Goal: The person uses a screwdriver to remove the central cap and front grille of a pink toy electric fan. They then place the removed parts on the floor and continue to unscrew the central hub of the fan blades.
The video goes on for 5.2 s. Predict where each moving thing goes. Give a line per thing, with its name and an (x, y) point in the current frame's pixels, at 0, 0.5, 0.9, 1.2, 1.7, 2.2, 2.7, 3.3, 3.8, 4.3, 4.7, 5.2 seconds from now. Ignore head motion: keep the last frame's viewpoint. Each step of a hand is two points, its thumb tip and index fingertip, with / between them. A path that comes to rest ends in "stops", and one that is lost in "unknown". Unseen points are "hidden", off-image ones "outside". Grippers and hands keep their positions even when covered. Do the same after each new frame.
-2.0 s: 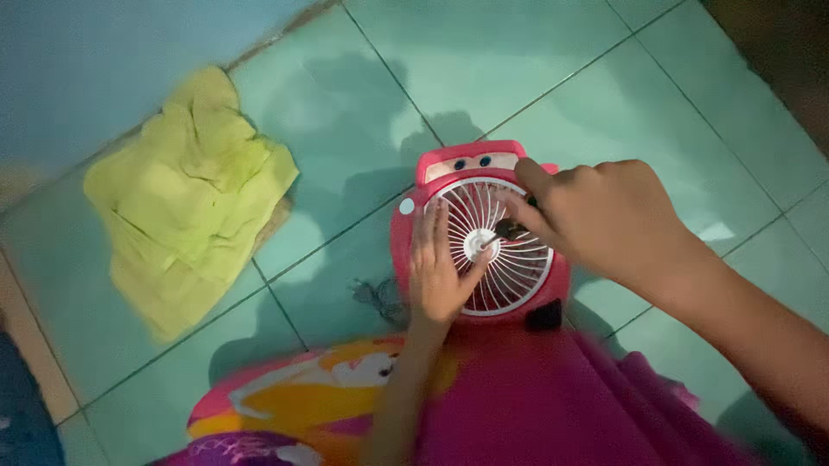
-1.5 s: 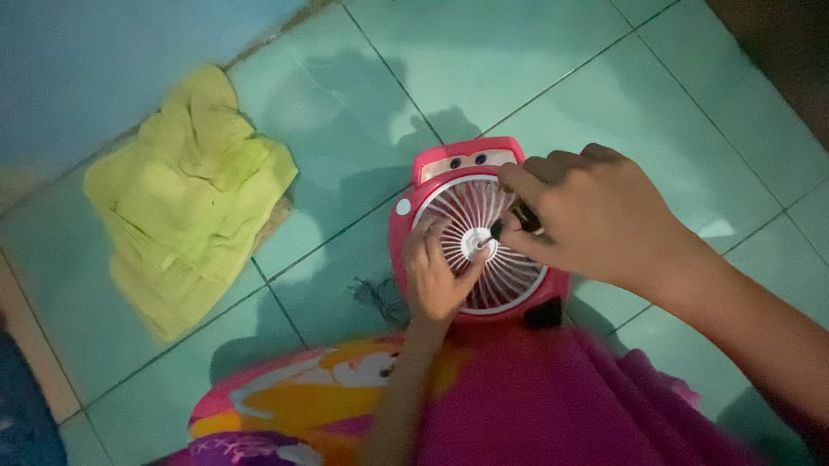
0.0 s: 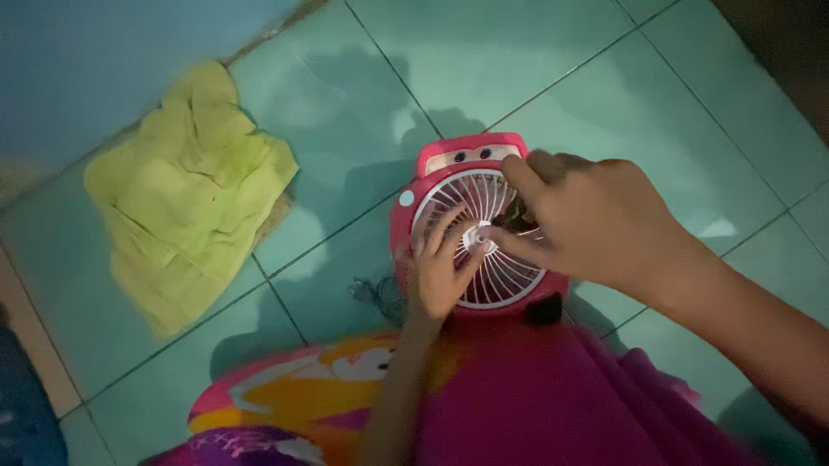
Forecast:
black and orange screwdriver: (514, 217) (508, 226) (507, 228) (507, 228) (518, 226) (506, 227) (502, 221) (510, 212) (507, 222) (489, 235) (490, 238) (507, 241)
right hand: (497, 235)/(528, 184) (500, 257)/(518, 195) (495, 250)/(500, 189) (490, 249)/(499, 191) (532, 265)/(520, 210) (489, 255)/(503, 203) (493, 236)/(501, 201) (501, 218)/(512, 188) (501, 247)/(489, 198) (489, 256)/(455, 201) (489, 261)/(468, 211) (519, 264)/(494, 226)

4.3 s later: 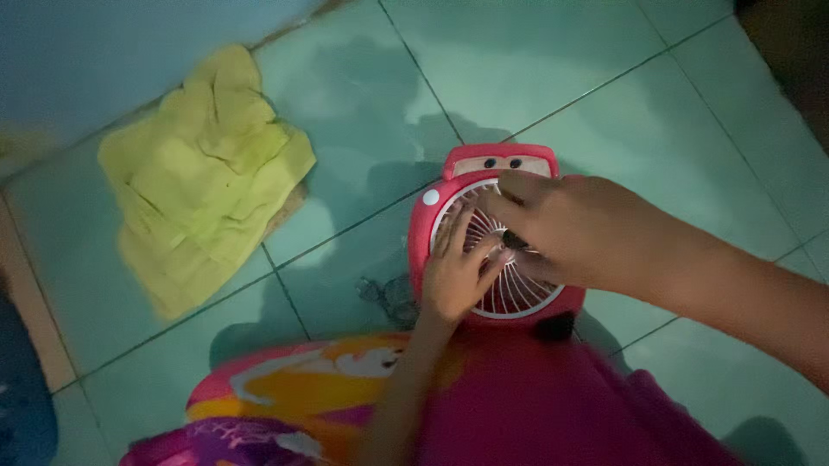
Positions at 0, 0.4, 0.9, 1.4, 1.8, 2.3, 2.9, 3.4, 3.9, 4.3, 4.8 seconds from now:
black and orange screwdriver: (516, 239) (518, 242) (531, 247) (543, 241) (550, 225) (539, 211) (545, 226) (563, 245) (552, 265) (553, 266) (559, 276)
small white plastic cap: hidden hidden hidden hidden hidden hidden hidden hidden (461, 228) (465, 229) (489, 249)
left hand: (508, 256)/(498, 233) (508, 256)/(499, 234) (505, 256)/(498, 235) (507, 255)/(498, 235) (505, 253)/(495, 234) (505, 253)/(496, 232) (504, 255)/(497, 236) (502, 255)/(496, 239) (464, 242)/(456, 226) (463, 246)/(454, 226) (487, 264)/(476, 244)
right hand: (513, 260)/(485, 203) (514, 265)/(498, 214) (542, 270)/(520, 231) (528, 255)/(521, 218) (512, 243)/(540, 205) (526, 237)/(521, 195) (553, 255)/(538, 211) (557, 263)/(582, 228) (555, 297)/(572, 247) (563, 293)/(575, 259) (556, 294)/(548, 270)

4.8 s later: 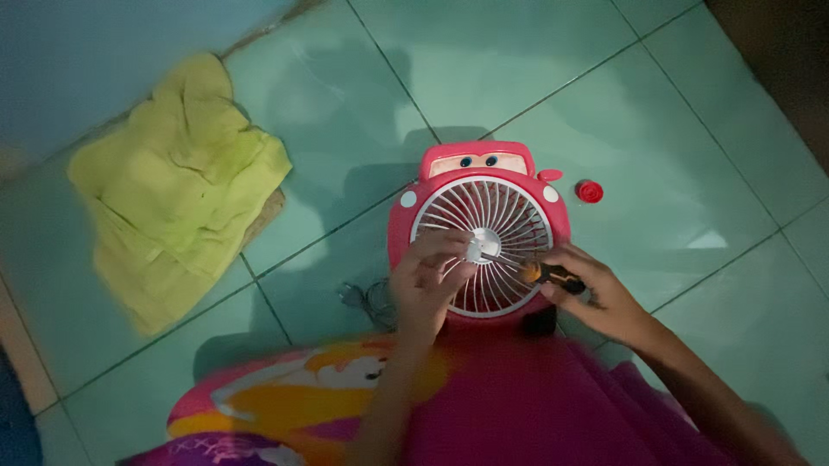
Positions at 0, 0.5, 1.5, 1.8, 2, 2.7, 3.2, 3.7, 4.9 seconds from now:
black and orange screwdriver: (544, 273) (547, 273) (550, 274) (549, 274) (549, 274) (594, 270) (594, 265) (590, 268) (570, 266)
small white plastic cap: (471, 252) (462, 246) (460, 241) (457, 241) (453, 239) (452, 241) (460, 241) hidden hidden
left hand: (469, 267)/(458, 247) (456, 258)/(449, 244) (453, 252)/(451, 239) (444, 249)/(443, 238) (440, 249)/(439, 235) (443, 240)/(450, 234) (463, 250)/(458, 231) (491, 257)/(486, 243) (498, 251)/(504, 207)
right hand: (542, 291)/(533, 267) (550, 294)/(538, 267) (550, 297)/(544, 266) (551, 294)/(545, 264) (551, 293)/(545, 263) (593, 291)/(589, 263) (591, 285)/(589, 258) (588, 287)/(587, 261) (567, 285)/(560, 259)

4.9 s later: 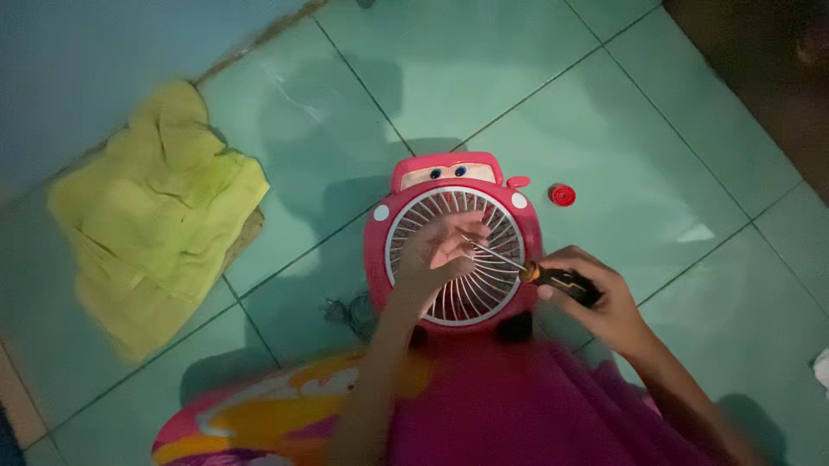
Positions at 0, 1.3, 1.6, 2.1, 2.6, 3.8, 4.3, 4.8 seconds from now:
black and orange screwdriver: (541, 276) (524, 322) (509, 297) (494, 309) (585, 250) stops
left hand: (471, 264)/(476, 221) (442, 271)/(444, 265) (411, 261)/(423, 256) (418, 262)/(423, 257) (420, 247)/(420, 243) (465, 272)/(458, 265) (482, 286)/(483, 260) (485, 285)/(477, 274)
right hand: (544, 293)/(536, 267) (531, 310)/(511, 319) (513, 310)/(499, 292) (505, 311)/(491, 307) (587, 261)/(585, 248) (478, 287)/(480, 264) (500, 280)/(493, 261) (500, 290)/(494, 274)

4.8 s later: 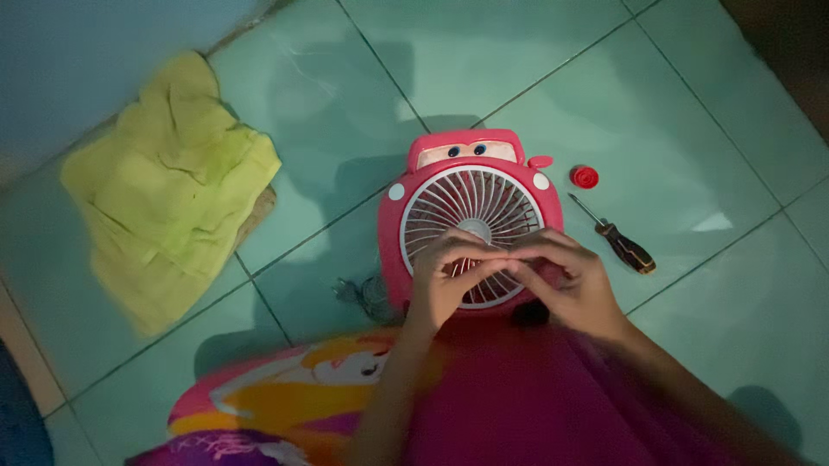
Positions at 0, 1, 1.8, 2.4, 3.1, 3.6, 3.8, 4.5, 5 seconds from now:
small white plastic cap: hidden hidden hidden hidden hidden (571, 192) (594, 179) (616, 185) (608, 188)
left hand: (499, 268)/(492, 256) (475, 236)/(471, 224) (439, 224)/(449, 211) (452, 233)/(458, 221) (458, 232)/(462, 222) (467, 240)/(465, 213) (477, 243)/(473, 216) (477, 232)/(474, 216) (475, 234)/(471, 218)
right hand: (515, 273)/(509, 257) (601, 183)/(598, 174) (577, 178)/(578, 164) (489, 254)/(479, 234) (486, 251)/(481, 235) (580, 200)/(583, 192) (607, 185)/(608, 184) (622, 188)/(627, 184) (603, 199)/(612, 181)

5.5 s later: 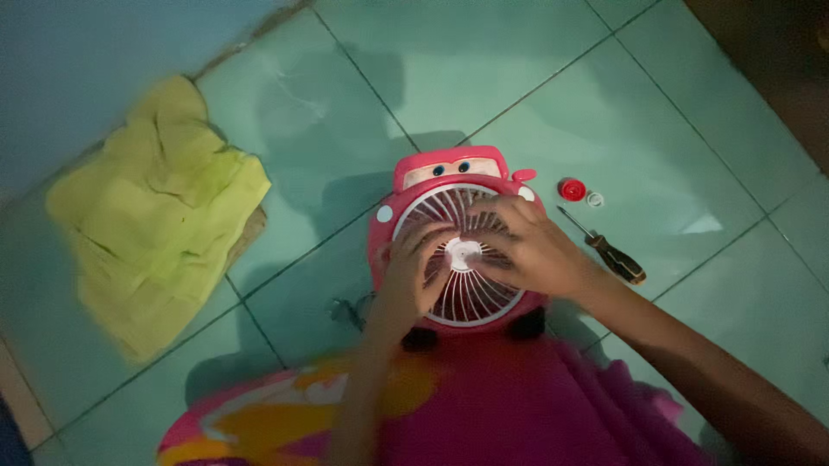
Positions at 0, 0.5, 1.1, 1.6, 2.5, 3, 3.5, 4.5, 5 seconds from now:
white plastic hub ring: (464, 252) (459, 251) hidden hidden (533, 256) (583, 243) (609, 219) (566, 272) (541, 275)
left hand: (453, 262)/(455, 233) (465, 248)/(443, 235) (452, 267)/(433, 226) (475, 290)/(441, 235) (477, 293)/(441, 234) (477, 294)/(439, 234) (475, 292)/(440, 233) (571, 301)/(561, 245) (541, 301)/(542, 249)
right hand: (475, 270)/(465, 239) (472, 270)/(463, 245) (472, 276)/(464, 247) (470, 278)/(454, 237) (543, 269)/(555, 265) (581, 240)/(572, 218) (623, 228)/(617, 210) (579, 267)/(546, 246) (580, 263)/(537, 248)

